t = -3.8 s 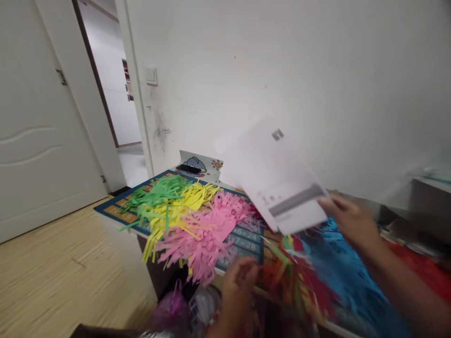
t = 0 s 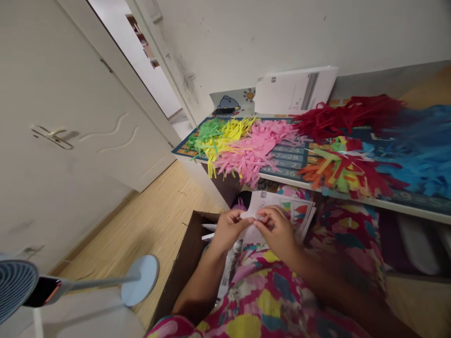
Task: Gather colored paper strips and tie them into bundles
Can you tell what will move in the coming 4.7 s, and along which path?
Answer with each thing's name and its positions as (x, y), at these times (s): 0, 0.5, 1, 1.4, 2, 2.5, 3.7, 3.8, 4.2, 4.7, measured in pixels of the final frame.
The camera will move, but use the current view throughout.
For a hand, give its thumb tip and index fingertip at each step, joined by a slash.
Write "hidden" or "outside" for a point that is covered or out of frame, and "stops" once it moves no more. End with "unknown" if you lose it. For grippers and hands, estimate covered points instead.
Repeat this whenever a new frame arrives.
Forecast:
white packaging sleeve: (278, 215) (281, 223) (280, 224) (279, 223) (313, 254) (308, 266) (319, 256) (318, 255) (317, 252) (319, 259)
left hand: (256, 219)/(250, 220) (259, 229)/(257, 233) (262, 232)/(260, 227) (263, 232)/(262, 231) (286, 264)/(304, 273) outside/(338, 293) (314, 273)/(321, 273) (314, 272)/(321, 273) (322, 263)/(322, 266) (328, 251)/(332, 255)
right hand: (256, 219)/(257, 214) (260, 231)/(264, 235) (263, 230)/(267, 229) (262, 231)/(265, 235) (436, 300)/(413, 255) (319, 305)/(299, 243) (323, 270)/(323, 266) (324, 271)/(322, 264) (314, 264)/(312, 260) (313, 264)/(314, 261)

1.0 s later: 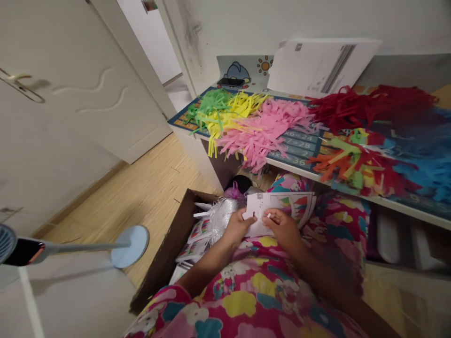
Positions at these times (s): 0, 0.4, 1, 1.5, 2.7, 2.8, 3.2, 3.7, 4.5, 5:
white packaging sleeve: (279, 211) (279, 210) (325, 248) (315, 258) (326, 249) (326, 249) (325, 245) (325, 251) (328, 253) (329, 238)
left hand: (262, 217)/(257, 212) (262, 218)/(260, 216) (294, 255)/(311, 265) outside/(346, 288) (321, 265)/(330, 267) (321, 264)/(329, 267) (332, 257)/(331, 260) (344, 248)/(343, 251) (329, 263)/(339, 266) (328, 243)/(319, 209)
right hand: (261, 216)/(263, 214) (260, 216)/(262, 220) (424, 294)/(409, 253) (322, 295)/(303, 233) (329, 263)/(328, 258) (331, 264)/(327, 257) (318, 256)/(315, 251) (314, 254)/(315, 251) (323, 257)/(327, 261) (345, 251)/(352, 262)

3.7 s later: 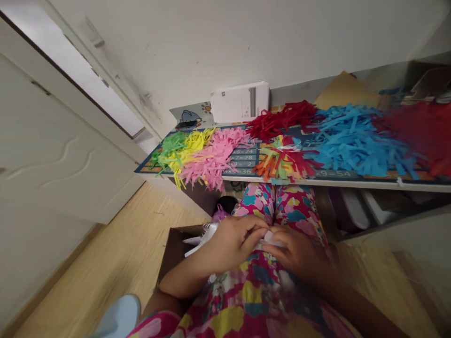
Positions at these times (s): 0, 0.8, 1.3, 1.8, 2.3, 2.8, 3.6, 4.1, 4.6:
white packaging sleeve: (266, 239) (264, 240) (258, 228) (306, 215) (309, 218) (288, 211) (260, 215) (298, 230) (290, 231)
left hand: (266, 230)/(271, 233) (258, 247)/(267, 246) (246, 231)/(241, 209) (276, 219)/(269, 198) (275, 227)/(268, 218) (250, 214)/(249, 214) (235, 213)/(227, 218) (262, 225)/(257, 221) (272, 231)/(273, 232)
right hand: (266, 246)/(268, 243) (265, 245)/(273, 247) (279, 234)/(285, 240) (326, 216)/(334, 224) (332, 221)/(333, 222) (305, 216)/(310, 213) (298, 218)/(301, 222) (322, 223)/(329, 232) unknown

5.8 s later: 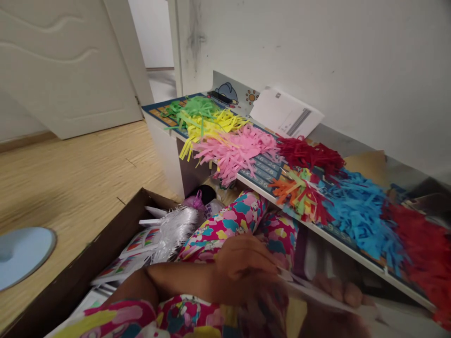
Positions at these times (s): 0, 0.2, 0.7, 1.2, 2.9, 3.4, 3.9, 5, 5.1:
white packaging sleeve: (324, 302) (327, 304) (346, 327) (313, 303) (315, 275) (297, 276) (290, 276) (330, 290) (329, 289)
left hand: (282, 280)/(278, 277) (282, 282)/(280, 277) (292, 307)/(293, 304) (271, 281)/(272, 283) unknown
right hand: (360, 309)/(345, 303) (370, 317)/(366, 317) (386, 336)/(374, 330) (373, 336)/(339, 307) (352, 315)/(347, 304) (337, 322)/(337, 323) (337, 328)/(334, 330) outside/(351, 332) outside/(349, 330)

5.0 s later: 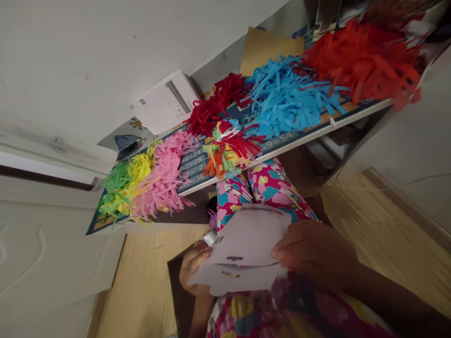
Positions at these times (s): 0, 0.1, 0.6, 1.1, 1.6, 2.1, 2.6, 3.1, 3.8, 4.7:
white packaging sleeve: (245, 246) (246, 246) (248, 242) (240, 206) (241, 203) (241, 204) (240, 204) (241, 202) (237, 200) (231, 205)
right hand: (290, 263)/(278, 261) (290, 262)/(277, 261) (291, 242)/(287, 247) (266, 221)/(275, 226) (255, 223)/(267, 230) (253, 225)/(264, 230) (252, 225)/(264, 228) unknown

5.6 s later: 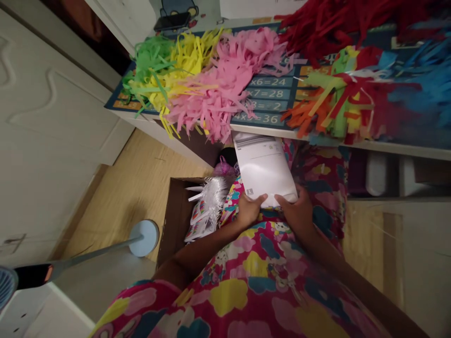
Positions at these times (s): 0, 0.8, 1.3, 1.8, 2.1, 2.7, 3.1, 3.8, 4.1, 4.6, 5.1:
white packaging sleeve: (265, 170) (265, 171) (266, 171) (264, 172) (264, 173) (265, 175) (280, 176) (266, 176) (263, 178) (280, 181) (287, 184)
left hand: (271, 193)/(264, 188) (264, 189)/(261, 188) (266, 192)/(262, 192) (264, 188)/(261, 186) (264, 191)/(260, 189) (264, 191)/(260, 186) (263, 202)/(253, 197) (267, 195)/(263, 193) (268, 199)/(264, 198) (257, 205)/(260, 208) (262, 204)/(256, 210)
right hand: (277, 195)/(290, 185) (277, 196)/(287, 187) (277, 195)/(286, 188) (278, 198)/(287, 186) (278, 197)/(289, 187) (281, 197)/(291, 187) (291, 201)/(304, 185) (280, 207)/(298, 185) (280, 205)/(295, 187) (296, 206)/(307, 192) (302, 224)/(318, 198)

